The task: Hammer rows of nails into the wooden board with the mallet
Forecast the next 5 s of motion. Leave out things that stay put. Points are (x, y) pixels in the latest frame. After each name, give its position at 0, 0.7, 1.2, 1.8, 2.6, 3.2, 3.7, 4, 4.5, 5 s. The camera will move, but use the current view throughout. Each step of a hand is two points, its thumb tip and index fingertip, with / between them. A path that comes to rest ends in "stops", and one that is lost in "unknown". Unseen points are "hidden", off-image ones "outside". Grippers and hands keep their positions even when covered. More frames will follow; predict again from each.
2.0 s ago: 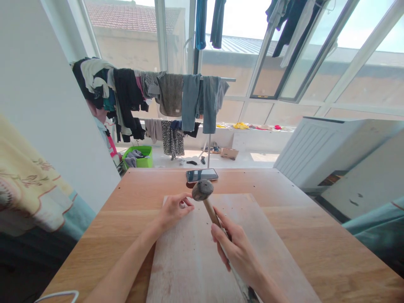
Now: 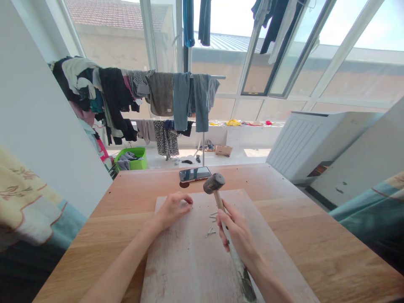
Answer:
rubber mallet: (230, 233) (229, 234) (224, 238) (222, 240) (247, 229) (243, 231) (241, 232) (238, 234) (234, 238) (229, 238)
small steel nail: hidden hidden hidden hidden (222, 209) (199, 203) stops
left hand: (190, 205)/(192, 205) (191, 208)/(195, 200) (191, 208)/(196, 200) (190, 208)/(196, 201) (213, 213)/(219, 214) (198, 204)/(200, 205) (198, 205)/(202, 203) (199, 205)/(203, 201) (198, 206)/(204, 197) (199, 206)/(205, 197)
right hand: (216, 209)/(213, 209) (216, 214)/(211, 202) (213, 222)/(207, 210) (211, 229)/(205, 214) (243, 207)/(239, 208) (237, 208)/(233, 209) (235, 209)/(230, 202) (230, 210)/(225, 202) (222, 217)/(217, 203) (219, 223)/(213, 207)

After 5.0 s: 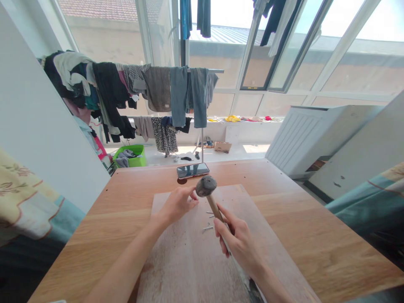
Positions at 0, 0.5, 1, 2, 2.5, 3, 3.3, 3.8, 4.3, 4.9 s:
rubber mallet: (225, 233) (225, 235) (236, 233) (235, 231) (235, 231) (237, 236) (235, 238) (248, 234) stops
small steel nail: (215, 217) (215, 217) (215, 217) (215, 217) (215, 217) (215, 217) (215, 217) (215, 217) (226, 211) (219, 198)
left hand: (196, 202)/(202, 193) (195, 202)/(201, 195) (202, 202)/(202, 190) (207, 200)/(211, 201) (206, 200)/(209, 201) (202, 201)/(210, 184) (202, 200)/(208, 185) (215, 204)/(216, 193) (219, 206)/(225, 206) (213, 199)/(218, 201)
right hand: (215, 218)/(210, 203) (215, 219)/(210, 205) (225, 209)/(224, 197) (226, 208)/(225, 197) (226, 207)/(224, 196) (226, 217)/(221, 204) (223, 222)/(219, 209) (238, 212)/(236, 199) (240, 209)/(239, 196) (239, 210)/(235, 199)

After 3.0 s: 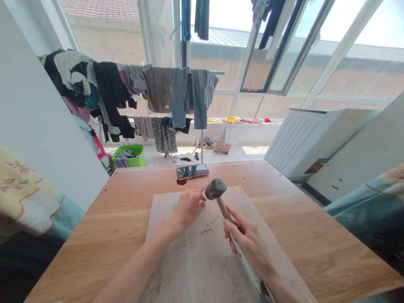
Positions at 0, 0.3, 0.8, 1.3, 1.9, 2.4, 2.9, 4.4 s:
rubber mallet: (235, 237) (233, 239) (246, 235) (247, 235) (246, 236) (245, 239) (242, 240) (252, 238)
small steel nail: (215, 219) (215, 219) (215, 219) (224, 212) (217, 199) (215, 197) (214, 197) hidden
left hand: (201, 202)/(209, 185) (201, 201)/(207, 185) (214, 205)/(215, 194) (218, 208)/(224, 207) (212, 200)/(217, 202) (212, 201)/(219, 189) (212, 201)/(218, 191) (221, 200)/(227, 193)
right hand: (225, 218)/(220, 205) (222, 223)/(218, 210) (237, 213)/(235, 200) (239, 210)/(237, 197) (237, 211)/(234, 200) (236, 220)/(229, 207) (233, 222)/(227, 210) (244, 215)/(240, 203)

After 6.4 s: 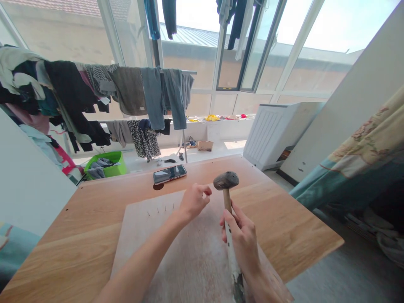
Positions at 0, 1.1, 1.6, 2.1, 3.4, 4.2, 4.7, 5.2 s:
rubber mallet: (232, 233) (229, 233) (228, 234) (231, 232) (216, 244) stops
pale wooden board: (186, 249) (186, 249) (186, 249) (186, 249) (251, 225) (198, 241) (183, 241) (183, 241)
small steel nail: (149, 214) (149, 214) (149, 214) (149, 214) (149, 214) (149, 214) (153, 206) hidden
small steel nail: (158, 211) (158, 211) (158, 211) (158, 211) (158, 211) (158, 211) (158, 211) (162, 204)
left hand: (207, 196)/(212, 195) (207, 197)/(212, 195) (207, 197)/(212, 187) (211, 200)/(214, 183) (222, 278)/(223, 243) (139, 293)/(143, 272) (153, 208)/(155, 203) (163, 204)/(165, 203)
right hand: (225, 208)/(223, 197) (223, 209)/(221, 197) (217, 214)/(217, 200) (221, 210)/(223, 198) unknown

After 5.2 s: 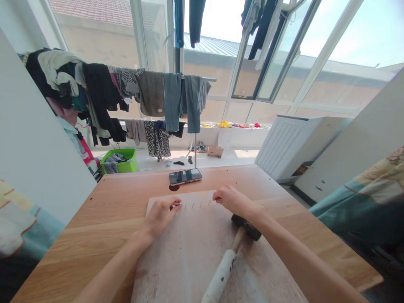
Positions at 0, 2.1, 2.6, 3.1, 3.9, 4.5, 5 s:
rubber mallet: (231, 255) (231, 255) (231, 255) (231, 255) (227, 238) (204, 233) (201, 231)
pale wooden board: (200, 246) (91, 276) (148, 260) (184, 252) stops

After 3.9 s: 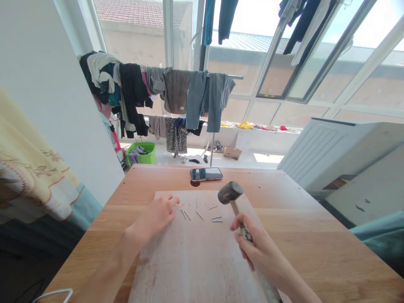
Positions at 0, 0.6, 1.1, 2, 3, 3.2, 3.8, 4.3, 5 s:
rubber mallet: (249, 240) (224, 231) (222, 229) (204, 234) (226, 217) (224, 219) (219, 222) (217, 229) (212, 237)
left hand: (168, 209)/(178, 208) (167, 209)/(176, 211) (174, 203)/(176, 203) (173, 205)/(176, 201) (200, 205)/(203, 203) (199, 204)/(204, 204) (180, 200)/(184, 200) (181, 203)/(185, 202) (181, 203)/(184, 201)
right hand: (234, 234)/(234, 231) (212, 220)/(211, 215) (208, 213)/(205, 198) (190, 222)/(185, 202) (217, 198)/(214, 191) (215, 199)/(212, 189) (207, 203)/(204, 195) (204, 213)/(200, 196) (200, 225)/(190, 214)

